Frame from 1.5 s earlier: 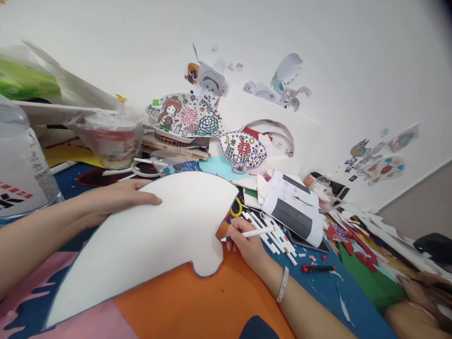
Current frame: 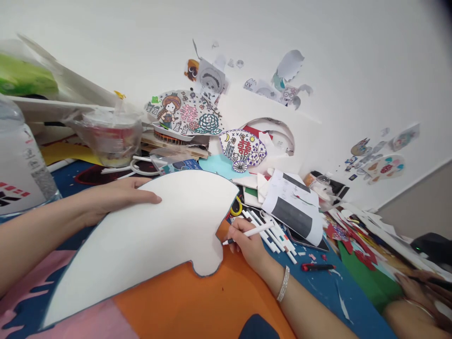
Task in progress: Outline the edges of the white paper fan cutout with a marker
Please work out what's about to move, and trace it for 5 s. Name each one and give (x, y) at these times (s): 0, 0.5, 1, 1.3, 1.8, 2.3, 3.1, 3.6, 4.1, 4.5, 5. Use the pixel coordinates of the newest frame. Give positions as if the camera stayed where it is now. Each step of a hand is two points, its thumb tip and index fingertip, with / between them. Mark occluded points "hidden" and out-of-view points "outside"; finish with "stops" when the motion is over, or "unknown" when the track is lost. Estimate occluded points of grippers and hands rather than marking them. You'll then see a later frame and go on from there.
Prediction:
white marker pen: (248, 234) (247, 234) (248, 234) (248, 235) (248, 236) (247, 240) (246, 243) (247, 242) (247, 242) (246, 244) (245, 246)
right hand: (230, 229)/(235, 241) (229, 229)/(233, 240) (229, 231)/(235, 243) (229, 232)/(235, 244) (228, 235)/(235, 246) (229, 240)/(235, 248) (227, 244)/(231, 253) (228, 243)/(232, 253) (226, 245)/(231, 255) stops

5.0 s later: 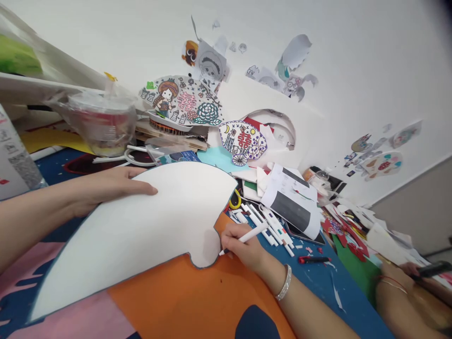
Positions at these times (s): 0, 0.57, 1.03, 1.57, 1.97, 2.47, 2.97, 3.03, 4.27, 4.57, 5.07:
white marker pen: (244, 239) (243, 241) (244, 240) (245, 236) (245, 236) (245, 236) (246, 233) (246, 232) (245, 229) (244, 240) (227, 251)
right hand: (223, 240)/(232, 250) (223, 242)/(231, 251) (223, 242)/(232, 251) (227, 237)/(230, 248) (226, 236)/(230, 248) (228, 234)/(230, 245) (228, 230)/(233, 241) (228, 228)/(233, 240) (229, 224)/(231, 235) (220, 234)/(224, 236) (201, 245)/(212, 258)

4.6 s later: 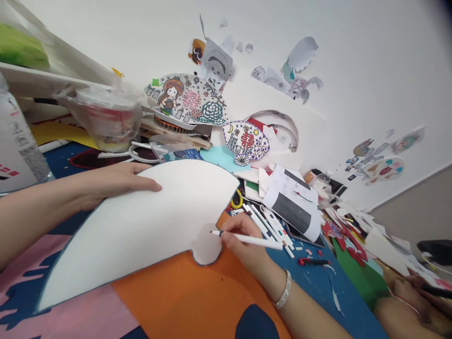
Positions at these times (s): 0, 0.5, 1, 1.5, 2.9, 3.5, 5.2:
white paper fan cutout: (162, 221) (163, 220) (163, 220) (163, 221) (164, 222) (173, 224) (210, 178)
white marker pen: (246, 239) (229, 249) (227, 251) (229, 249) (232, 247) (284, 203) (288, 204)
left hand: (165, 190)/(168, 178) (164, 191)/(169, 180) (164, 192)/(169, 180) (164, 192)/(169, 180) (166, 187)/(167, 179) (168, 187)/(173, 176) (145, 175)/(142, 179)
right hand: (222, 233)/(227, 235) (203, 243)/(214, 256) (203, 244)/(213, 256) (204, 245)/(214, 256) (210, 248)/(224, 256) (275, 186)/(271, 190) (274, 193)/(279, 191)

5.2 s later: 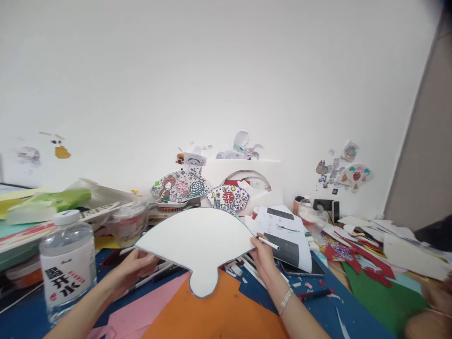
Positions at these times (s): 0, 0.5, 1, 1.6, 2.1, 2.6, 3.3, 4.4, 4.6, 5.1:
white paper fan cutout: (200, 243) (192, 289) (188, 272) (183, 259) stops
white marker pen: (267, 242) (259, 244) (255, 251) (214, 327) (212, 328) (213, 324) (214, 324) (213, 327) (218, 315) (216, 323)
left hand: (158, 256)/(156, 259) (178, 254)/(181, 255) (182, 256)/(178, 254) (172, 248)/(166, 249) (173, 248)/(167, 249) stops
right hand: (252, 237)/(259, 233) (245, 242)/(255, 239) (246, 240)/(240, 234) (202, 326)/(198, 329) (201, 324)/(195, 332) (203, 321)/(196, 330) (204, 318)/(198, 325) (203, 325)/(196, 329) (207, 312)/(200, 316) (205, 317)/(198, 320)

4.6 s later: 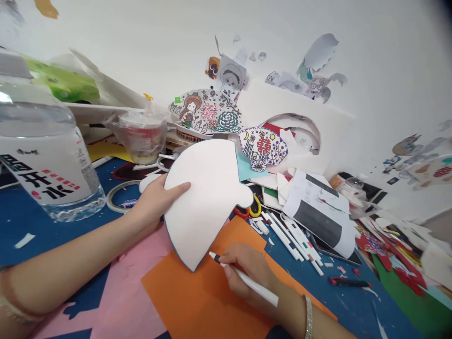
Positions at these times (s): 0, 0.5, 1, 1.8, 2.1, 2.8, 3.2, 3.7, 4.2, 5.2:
white marker pen: (244, 277) (240, 284) (242, 274) (245, 268) (250, 260) (245, 265) (247, 262) (249, 256) (250, 257) (257, 244)
right hand: (228, 267)/(221, 270) (225, 271)/(217, 273) (229, 265)/(221, 267) (230, 259)/(223, 259) (236, 251)/(230, 249) (233, 255)/(226, 253) (233, 255)/(226, 252) (235, 249)/(228, 245) (238, 248)/(231, 248) (244, 235)/(240, 234)

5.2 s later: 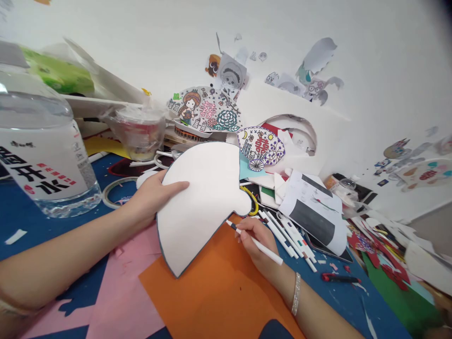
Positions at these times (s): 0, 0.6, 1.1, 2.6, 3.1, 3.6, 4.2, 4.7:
white paper fan cutout: (198, 200) (199, 200) (198, 200) (180, 231) stops
white marker pen: (254, 241) (256, 239) (258, 233) (267, 236) (267, 259) stops
left hand: (193, 182)/(186, 176) (193, 182)/(185, 177) (193, 183)/(185, 176) (187, 199)/(192, 187) (191, 196)/(189, 184) (188, 195)/(186, 184) (184, 199)/(186, 183) (185, 198)/(187, 184)
right hand: (241, 233)/(237, 232) (243, 229)/(239, 228) (248, 222)/(244, 224) (257, 225)/(253, 220) (254, 253)/(250, 253) stops

